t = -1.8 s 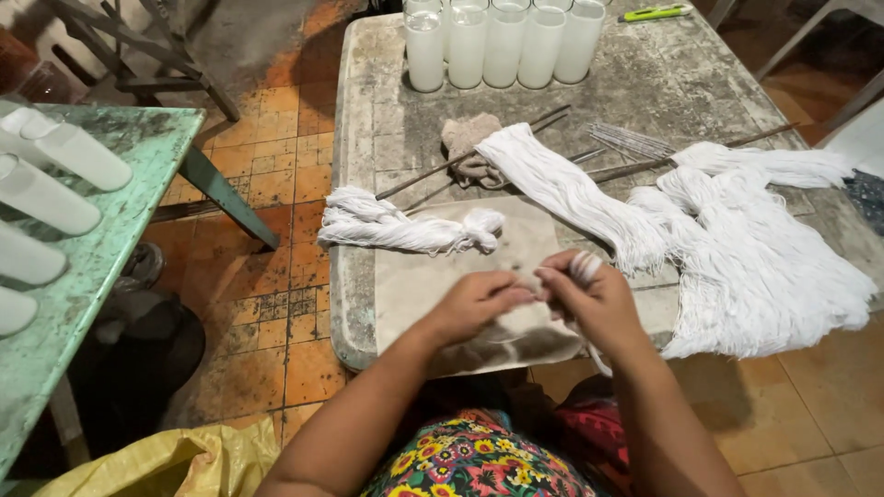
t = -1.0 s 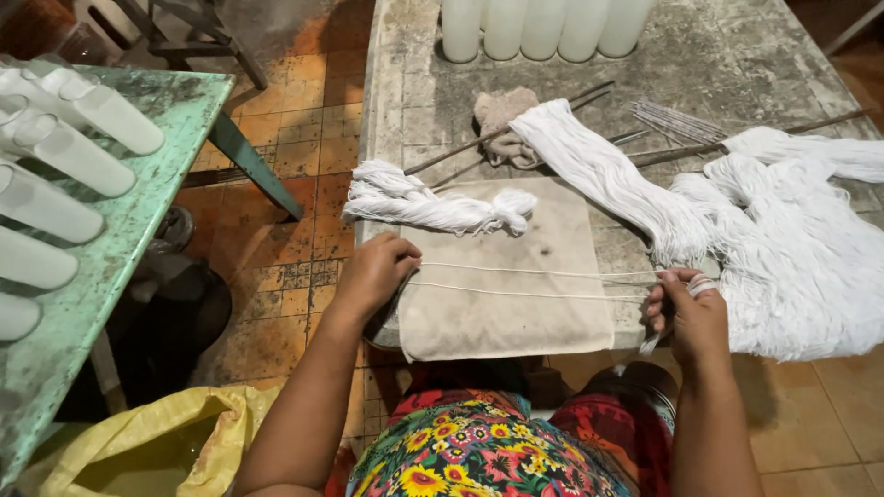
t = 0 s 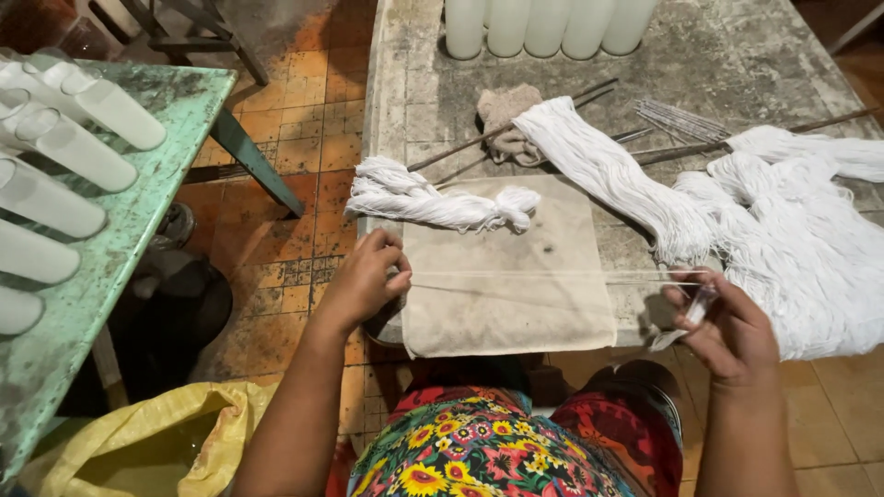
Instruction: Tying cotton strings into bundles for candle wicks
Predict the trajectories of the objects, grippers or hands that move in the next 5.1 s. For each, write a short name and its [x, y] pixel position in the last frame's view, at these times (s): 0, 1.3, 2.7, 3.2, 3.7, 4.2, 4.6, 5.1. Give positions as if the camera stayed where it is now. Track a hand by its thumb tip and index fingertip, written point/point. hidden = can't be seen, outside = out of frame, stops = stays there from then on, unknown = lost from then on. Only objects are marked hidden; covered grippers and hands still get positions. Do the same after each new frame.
bunch of looped white wicks: [691, 315] [555, 296] [577, 314] [645, 302] [631, 212] [571, 180] [640, 233] [582, 187]
single white cotton string: [539, 275] [478, 280] [510, 286] [602, 292] hidden hidden hidden hidden
left hand: [407, 277]/[402, 277] [563, 320]/[566, 308] [555, 281]/[557, 270] [563, 305]/[567, 294] [507, 192]/[502, 181] [509, 190]/[507, 176] [509, 210]/[510, 186] [499, 217]/[511, 187]
right hand: [710, 276]/[700, 281] [537, 297]/[529, 302] [586, 290]/[569, 288] [689, 241]/[683, 219] [583, 195]/[582, 183] [528, 187]/[535, 187] [614, 189]/[614, 179] [552, 193]/[554, 195]

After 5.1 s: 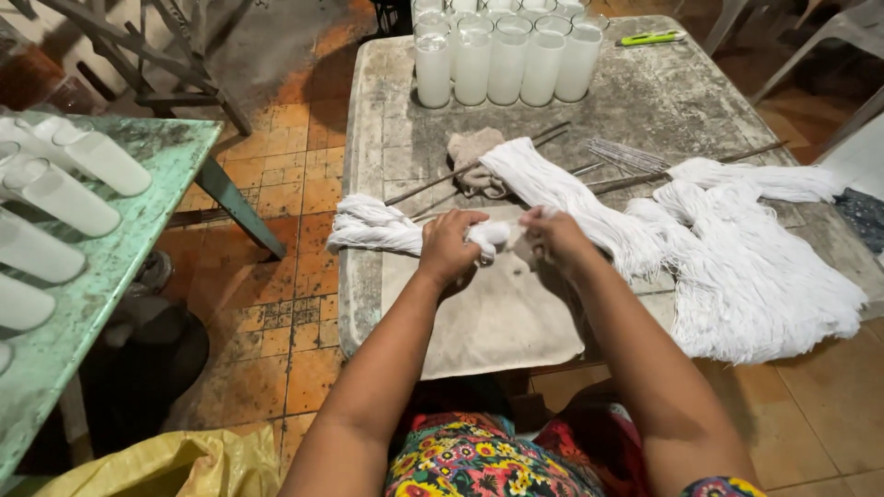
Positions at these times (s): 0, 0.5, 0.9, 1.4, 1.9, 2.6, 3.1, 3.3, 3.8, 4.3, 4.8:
bunch of looped white wicks: [548, 214] [744, 290] [590, 268] [618, 338] [625, 337] [620, 338] [646, 346] [687, 330] [575, 311] [539, 339] [542, 329]
single white cotton string: hidden hidden hidden [515, 299] [515, 301] [521, 301] [531, 301] [548, 291] [449, 315] [500, 310] [518, 292]
left hand: [476, 243]/[485, 216] [471, 234]/[476, 205] [580, 280]/[589, 244] [411, 290]/[401, 293] [384, 277]/[383, 272] [421, 312]/[416, 312] [412, 309]/[407, 306] [412, 308]/[407, 304] [529, 305]/[537, 290] [538, 324]/[537, 313] [515, 290]/[514, 283]
right hand: [522, 220]/[524, 223] [873, 179]/[873, 186] [565, 288]/[565, 282] [617, 285]/[616, 286] [637, 283]/[639, 286] [632, 283]/[635, 284] [683, 287]/[680, 290] [690, 281]/[696, 284] [530, 308]/[532, 304] [516, 304]/[508, 322] [525, 296]/[523, 294]

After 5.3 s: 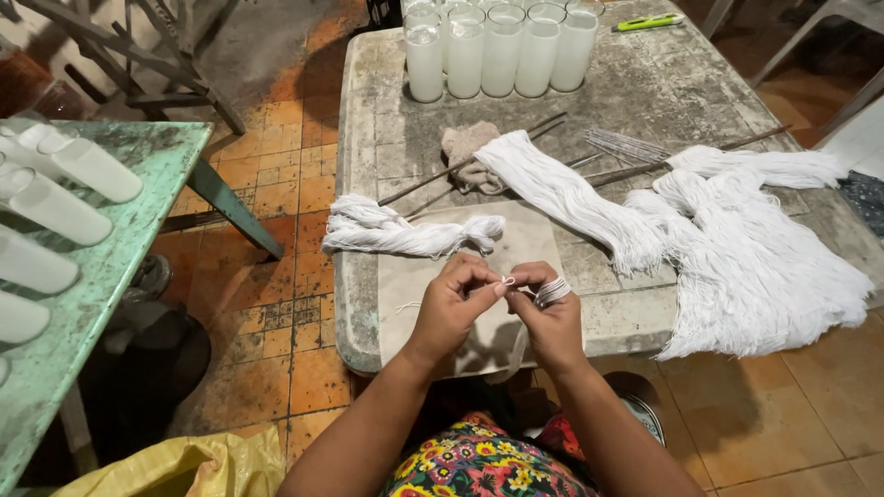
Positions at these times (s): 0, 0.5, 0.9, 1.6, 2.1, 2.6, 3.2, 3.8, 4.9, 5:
bunch of looped white wicks: [532, 324] [531, 315] [534, 323] [678, 290] [606, 265] [656, 229] [566, 275] [588, 328] stops
single white cotton string: [506, 282] [509, 287] [427, 318] hidden hidden hidden hidden hidden hidden hidden
left hand: [503, 287]/[499, 280] [505, 290]/[503, 283] [522, 298]/[523, 294] [475, 275]/[481, 265] [474, 237]/[473, 224] [474, 241]/[472, 229] [534, 290]/[544, 265] [430, 297]/[428, 301] [407, 303]/[405, 305] [406, 306]/[404, 308]
right hand: [507, 288]/[511, 281] [545, 272]/[538, 284] [484, 364]/[505, 298] [775, 239]/[770, 190] [490, 223]/[494, 217] [734, 143]/[711, 162] [528, 278]/[529, 283] [644, 271]/[646, 282] [646, 267]/[642, 274] [641, 266]/[636, 275]

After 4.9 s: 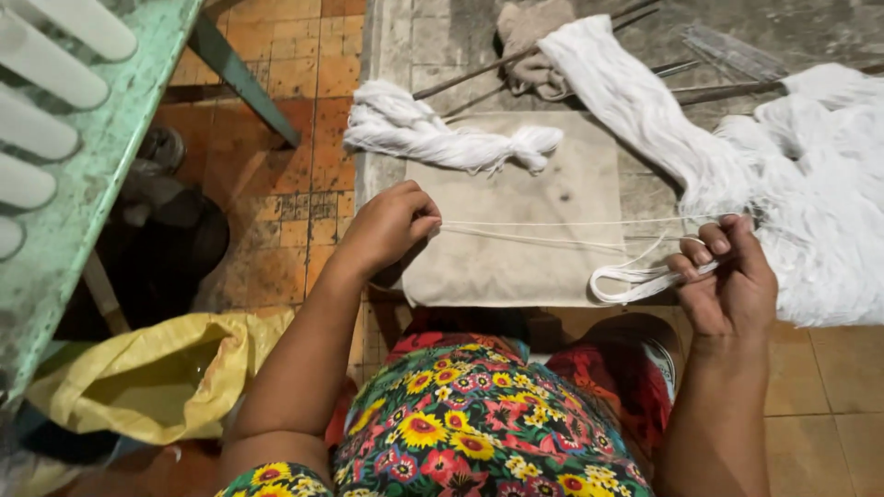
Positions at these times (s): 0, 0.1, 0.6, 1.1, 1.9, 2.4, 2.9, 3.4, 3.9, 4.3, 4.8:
bunch of looped white wicks: [649, 280] [646, 281] [673, 285] [618, 249] [643, 271] [638, 255] [643, 254] [641, 281] [748, 250] [672, 235] [674, 234]
single white cotton string: [573, 225] [569, 226] [559, 224] [464, 215] [461, 216] [468, 218] [563, 229] [557, 245] [629, 187] hidden hidden
left hand: [435, 222]/[433, 224] [435, 225]/[431, 227] [422, 213]/[417, 213] [569, 226]/[591, 204] [572, 243]/[572, 231] [572, 237]/[570, 231] [567, 233]/[567, 226] [579, 230]/[583, 224] [534, 179]/[536, 178] [537, 158]/[535, 139] [536, 156]/[537, 141]
right hand: [740, 218]/[732, 227] [734, 216]/[723, 226] [791, 229]/[783, 231] [566, 229]/[572, 229] [558, 230]/[549, 228] [588, 230]/[585, 230] [588, 231]/[584, 234] [579, 283]/[567, 271] outside [564, 143]/[562, 135] [563, 147]/[565, 150]

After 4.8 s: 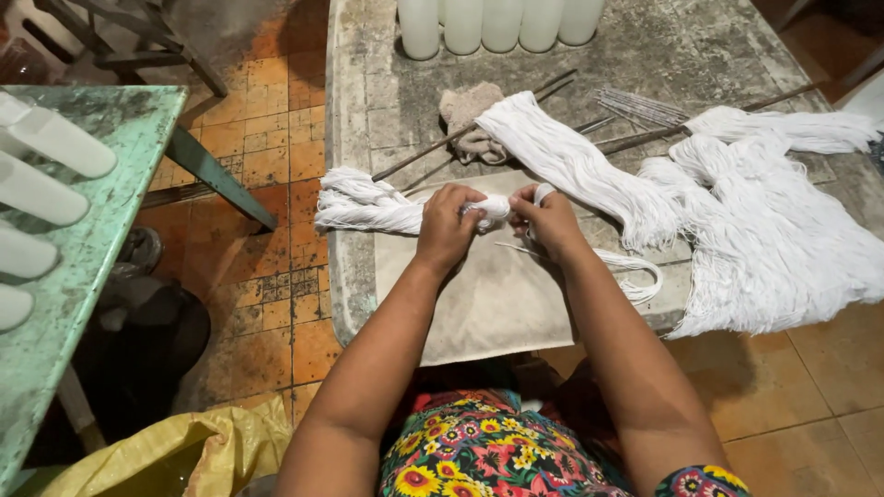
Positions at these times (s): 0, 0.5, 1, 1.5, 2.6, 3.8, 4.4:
bunch of looped white wicks: [622, 262] [690, 218] [592, 239] [609, 313] [609, 306] [585, 309] [521, 321]
single white cotton string: hidden hidden hidden [512, 272] [515, 278] [427, 285] [415, 281]
left hand: [485, 211]/[484, 198] [478, 210]/[478, 189] [536, 241]/[558, 200] [399, 275]/[397, 277] [414, 290]/[411, 289] [513, 298]/[517, 285] [512, 295]/[509, 287]
right hand: [509, 200]/[512, 202] [802, 133]/[772, 135] [555, 257]/[554, 250] [629, 242]/[632, 242] [638, 246]/[647, 256] [517, 300]/[545, 257] [504, 295]/[499, 301]

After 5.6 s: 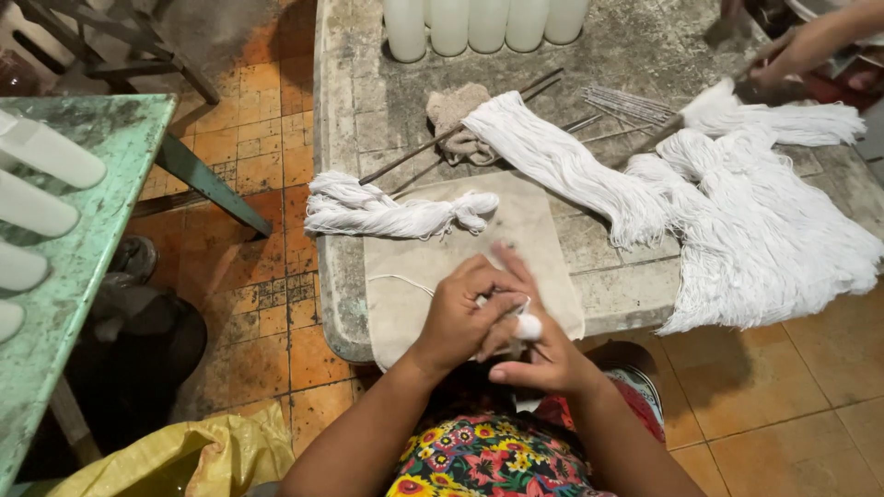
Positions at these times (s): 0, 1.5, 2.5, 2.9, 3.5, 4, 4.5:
bunch of looped white wicks: [526, 329] [630, 295] [579, 256] [630, 283] [619, 276] [641, 276] [524, 258]
single white cotton string: hidden hidden [511, 267] [514, 258] [512, 244] [509, 232] [398, 233]
left hand: [525, 297]/[525, 288] [470, 227]/[474, 214] [485, 265]/[493, 269] [379, 255]/[379, 252] [406, 263]/[402, 263] [384, 258]/[379, 253] [469, 217]/[477, 194]
right hand: [500, 370]/[504, 318] [492, 218]/[489, 213] [540, 259]/[540, 258] [645, 215]/[647, 220] [634, 210]/[636, 212] [701, 209]/[699, 213] [466, 244]/[480, 191]

